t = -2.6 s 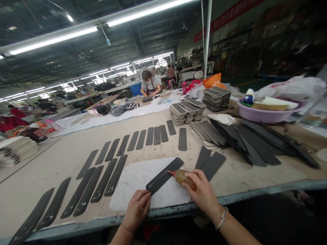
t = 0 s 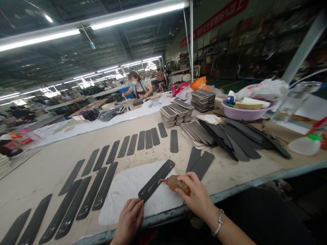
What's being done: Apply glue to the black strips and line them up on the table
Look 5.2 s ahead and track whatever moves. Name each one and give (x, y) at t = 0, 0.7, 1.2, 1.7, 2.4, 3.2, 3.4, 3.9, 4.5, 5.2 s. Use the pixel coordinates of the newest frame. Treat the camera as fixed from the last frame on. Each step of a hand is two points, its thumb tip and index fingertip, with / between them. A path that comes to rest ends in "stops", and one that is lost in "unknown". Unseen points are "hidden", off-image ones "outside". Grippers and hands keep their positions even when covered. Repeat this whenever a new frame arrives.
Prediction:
amber glue bottle with red nozzle: (177, 184) (180, 170) (164, 192) (163, 201) (170, 192) (217, 160) (214, 164) (185, 169) (161, 177) (174, 164)
black rounded strip: (156, 180) (156, 180) (156, 180) (156, 180) (156, 180) (148, 166) (146, 162) (156, 169) stops
left hand: (141, 206)/(145, 202) (141, 207)/(145, 202) (142, 207)/(145, 202) (142, 206)/(146, 202) (142, 205)/(146, 203) (130, 177)/(132, 179) (128, 172)/(130, 174) (143, 189)/(146, 191) stops
right hand: (181, 188)/(178, 180) (183, 174)/(182, 167) (168, 196)/(166, 187) (167, 206)/(163, 196) (176, 197)/(172, 188) (221, 161)/(223, 153) (217, 165)/(219, 157) (188, 170)/(190, 162) (163, 179)/(162, 172) (175, 164)/(177, 158)

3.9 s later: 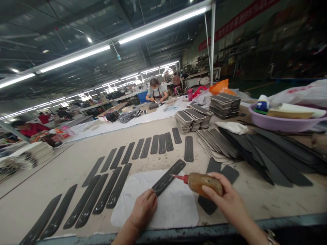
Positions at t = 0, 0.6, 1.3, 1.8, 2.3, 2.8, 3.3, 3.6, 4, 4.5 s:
amber glue bottle with red nozzle: (203, 184) (173, 188) (189, 175) (191, 180) (230, 176) (229, 174) (238, 170) (254, 171) (258, 173) (225, 180)
black rounded strip: (168, 178) (167, 177) (168, 179) (168, 178) (158, 166) (151, 162) stops
black rounded strip: (223, 182) (223, 182) (223, 182) (223, 182) (223, 182) (223, 182) (223, 182) (233, 192) (237, 196) (171, 191)
left hand: (154, 197)/(157, 200) (155, 199)/(157, 200) (155, 199)/(158, 199) (155, 198)/(158, 201) (140, 172)/(141, 175) (135, 168)/(136, 170) (152, 167)/(153, 165) (214, 211)/(212, 203) (212, 211)/(211, 214) (150, 202)/(154, 197)
right hand: (206, 186)/(209, 177) (176, 191)/(175, 182) (191, 176)/(192, 169) (193, 181)/(195, 172) (235, 176)/(237, 167) (233, 174)/(236, 167) (250, 170)/(249, 164) (267, 171)/(265, 165) (267, 172)/(267, 167) (234, 179)/(233, 171)

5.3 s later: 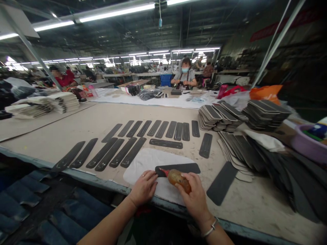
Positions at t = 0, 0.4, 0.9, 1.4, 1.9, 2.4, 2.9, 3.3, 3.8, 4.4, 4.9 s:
amber glue bottle with red nozzle: (177, 180) (181, 180) (209, 180) (211, 184) (177, 180) (175, 187) (210, 188) (206, 185) (213, 184) (215, 188) (218, 186)
right hand: (180, 184)/(182, 176) (181, 184)/(183, 177) (210, 183)/(215, 177) (211, 186)/(217, 180) (179, 185)/(181, 177) (178, 192)/(180, 183) (211, 192)/(215, 185) (208, 190)/(212, 183) (213, 187)/(218, 181) (216, 191)/(221, 184) (220, 189)/(224, 183)

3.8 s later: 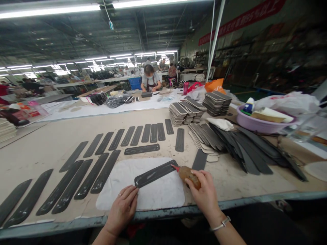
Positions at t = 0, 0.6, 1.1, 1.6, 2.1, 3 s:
amber glue bottle with red nozzle: (188, 176) (190, 180) (190, 177) (225, 164) (230, 166) (243, 163)
black rounded strip: (156, 174) (156, 174) (157, 174) (158, 173) (145, 157) (149, 158)
left hand: (136, 196)/(139, 190) (136, 196)/(139, 189) (135, 192)/(139, 189) (135, 189)/(136, 190) (123, 163)/(124, 165) (190, 185)/(188, 182)
right hand: (188, 179)/(191, 172) (191, 182)/(193, 174) (193, 179)/(195, 172) (229, 167)/(232, 158) (234, 168)/(237, 161) (256, 165)/(255, 161)

